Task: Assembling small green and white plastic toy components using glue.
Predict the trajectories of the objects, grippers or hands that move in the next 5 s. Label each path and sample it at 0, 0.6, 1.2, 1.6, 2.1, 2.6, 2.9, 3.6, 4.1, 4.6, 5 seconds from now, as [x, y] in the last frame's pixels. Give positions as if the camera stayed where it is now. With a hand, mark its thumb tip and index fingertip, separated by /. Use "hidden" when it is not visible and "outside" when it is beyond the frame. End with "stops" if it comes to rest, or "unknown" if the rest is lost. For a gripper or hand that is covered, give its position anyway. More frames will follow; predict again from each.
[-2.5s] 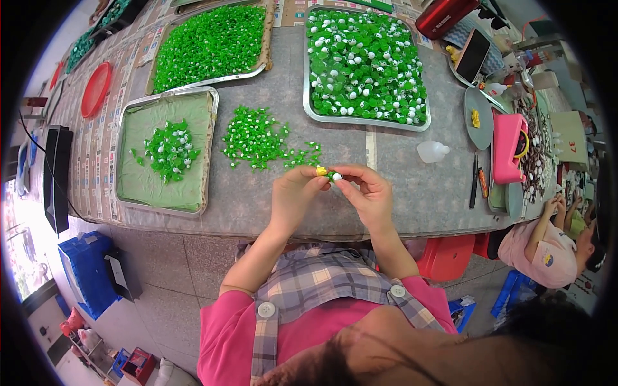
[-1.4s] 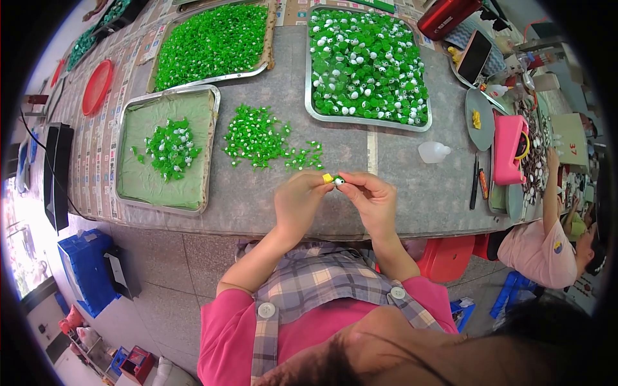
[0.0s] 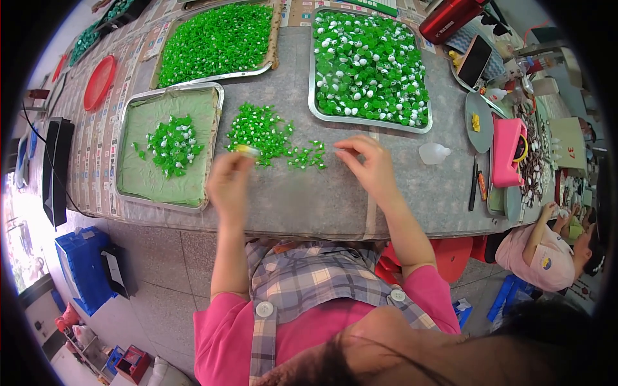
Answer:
translucent white glue bottle: [434, 153] [434, 153] [433, 153] [415, 167] [387, 186] [382, 185] [383, 185] [387, 183] [386, 188] [431, 160] [433, 153]
left hand: [247, 162]/[241, 155] [312, 174]/[317, 172] [309, 163]/[315, 160] [313, 166]/[317, 164] [313, 169]/[315, 169] [314, 169]/[316, 168] [313, 169]/[315, 169] [313, 168]/[315, 172] [316, 171]/[316, 169] [313, 169]/[315, 165] [311, 167]/[312, 163]
right hand: [337, 154]/[337, 148] [331, 174]/[329, 168] [436, 154]/[452, 145] [405, 172]/[415, 155] [387, 197]/[397, 174] [379, 195]/[392, 175] [379, 194]/[393, 174] [385, 193]/[397, 173] [386, 197]/[397, 179] [429, 164]/[438, 158] [434, 154]/[449, 143]

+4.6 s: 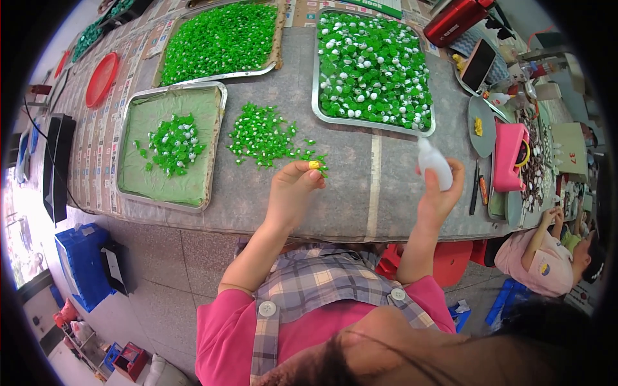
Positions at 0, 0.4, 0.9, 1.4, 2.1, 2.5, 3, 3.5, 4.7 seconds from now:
small green toy body: [323, 173] [322, 171] [313, 172] [328, 173] [330, 179] [335, 183] [342, 189] [335, 188] hidden
round green and white toy head: hidden hidden hidden [357, 171] [337, 181] [340, 185] [347, 187] [341, 185] hidden
left hand: [316, 171]/[318, 167] [314, 169]/[316, 165] [306, 169]/[307, 166] [321, 170]/[323, 167] [326, 180]/[325, 176] [332, 185]/[330, 181] [337, 191]/[336, 183] [334, 191]/[332, 181] [328, 195]/[329, 181]
right hand: [431, 169]/[440, 163] [436, 158]/[451, 148] [341, 110]/[337, 105] [361, 174]/[355, 164] [343, 186]/[340, 172] [345, 189]/[343, 177] [352, 188]/[346, 179] [347, 186]/[340, 178] [338, 191]/[335, 189]

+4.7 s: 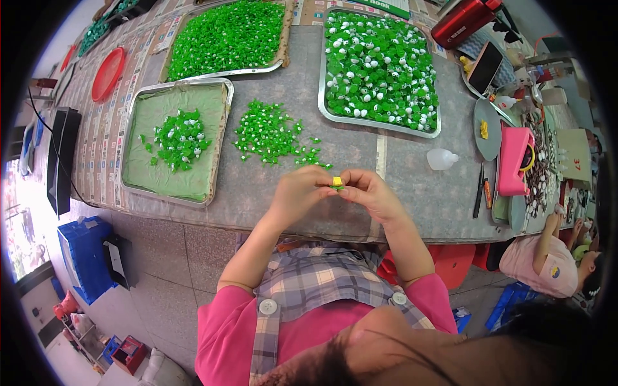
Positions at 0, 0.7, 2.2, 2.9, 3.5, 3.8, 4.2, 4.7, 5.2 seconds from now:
translucent white glue bottle: [441, 159] [434, 165] [391, 194] [396, 195] [397, 196] [441, 159] stops
small green toy body: [339, 188] [331, 180] [329, 178] [330, 178] [329, 178] [322, 172] [320, 168] [329, 173] [338, 177]
left hand: [332, 193]/[333, 179] [324, 176]/[329, 172] [321, 174]/[327, 173] [322, 175]/[325, 171] [322, 176]/[325, 171] [315, 172]/[316, 167] [312, 166]/[315, 162] unknown
right hand: [342, 189]/[339, 188] [423, 165]/[433, 150] [381, 200]/[398, 183] [393, 203]/[408, 184] [390, 202]/[402, 186] [435, 160]/[449, 150] [462, 161]/[480, 158] [377, 109]/[384, 105] [356, 178]/[353, 164]

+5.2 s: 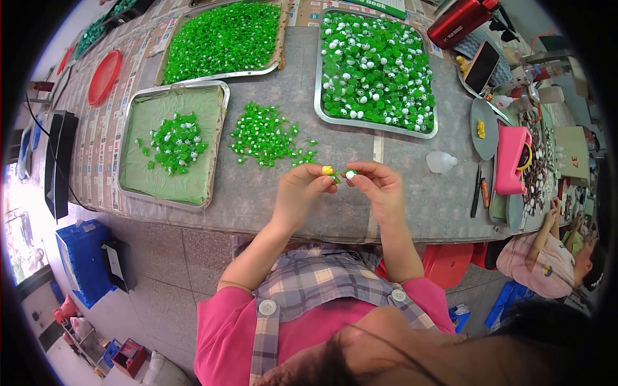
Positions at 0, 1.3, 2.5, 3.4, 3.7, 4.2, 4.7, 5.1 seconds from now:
translucent white glue bottle: [440, 162] [440, 162] [440, 162] [440, 162] [440, 162] [425, 168] [395, 192] [387, 194]
small green toy body: [335, 179] [338, 182] [325, 188] hidden hidden hidden hidden hidden
round green and white toy head: [350, 175] [344, 181] [329, 186] [183, 179] stops
small green toy body: hidden hidden hidden [338, 192] [333, 186] [326, 177] stops
left hand: [328, 177]/[328, 172] [332, 183]/[331, 178] [323, 192]/[320, 185] [333, 186]/[338, 183] [328, 184]/[332, 181] [317, 173]/[324, 168] [317, 173]/[320, 173] [319, 174]/[322, 174]
right hand: [354, 179]/[350, 166] [347, 187]/[344, 174] [336, 187]/[329, 178] [344, 192]/[339, 181] [375, 179]/[378, 166] [418, 169]/[427, 152] [390, 202]/[404, 181] [383, 203]/[397, 183]

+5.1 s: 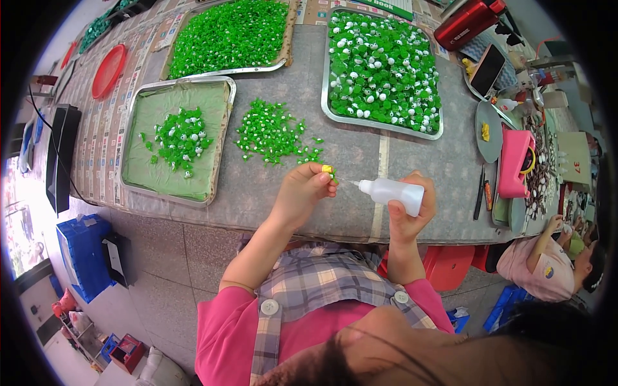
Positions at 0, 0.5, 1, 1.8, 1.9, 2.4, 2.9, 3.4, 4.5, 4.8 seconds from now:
translucent white glue bottle: [394, 194] [397, 191] [401, 194] [450, 166] stops
round green and white toy head: hidden hidden hidden hidden hidden hidden [374, 114] [349, 179] stops
left hand: [326, 172]/[328, 172] [327, 171]/[329, 173] [327, 173]/[329, 172] [324, 173]/[325, 167] [317, 171]/[318, 165] [319, 169]/[320, 165] [316, 170]/[317, 166] [329, 172]/[331, 169] [336, 180]/[335, 176] [331, 182]/[331, 178]
right hand: [389, 202]/[403, 183] [394, 203]/[406, 181] [398, 205]/[409, 182] [447, 168]/[459, 163] [452, 164]/[465, 155] [407, 123]/[409, 114] [375, 122]/[374, 113] [350, 184]/[347, 170] stops

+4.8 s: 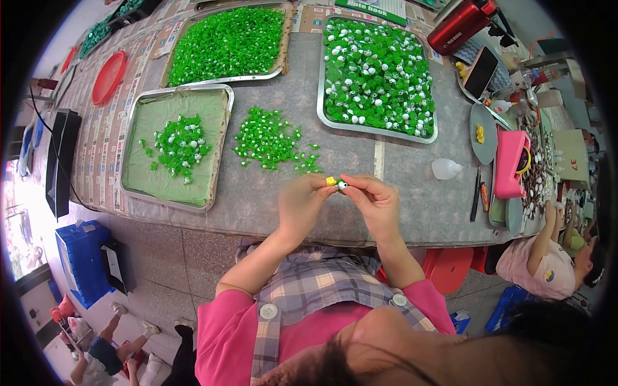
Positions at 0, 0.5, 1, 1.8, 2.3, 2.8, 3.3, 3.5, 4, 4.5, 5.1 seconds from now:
translucent white glue bottle: [446, 169] [446, 169] [446, 169] [446, 169] [446, 169] [446, 169] [425, 185] [412, 192] [392, 197] [388, 196] [393, 193]
small green toy body: hidden hidden hidden hidden [335, 180] [317, 174] [329, 178] stops
left hand: [328, 187]/[328, 184] [334, 189]/[335, 183] [334, 190]/[333, 182] [210, 154]/[193, 146] [331, 186]/[330, 174] [313, 174]/[314, 168] [321, 175]/[324, 172] [320, 175]/[324, 173] unknown
right hand: [348, 189]/[345, 176] [350, 190]/[347, 176] [350, 186]/[346, 175] [322, 150]/[319, 146] [343, 182]/[344, 173] [455, 174]/[467, 170] [418, 190]/[428, 173] [405, 203]/[419, 181] [385, 207]/[401, 185] [382, 207]/[399, 184] [389, 206]/[404, 182]

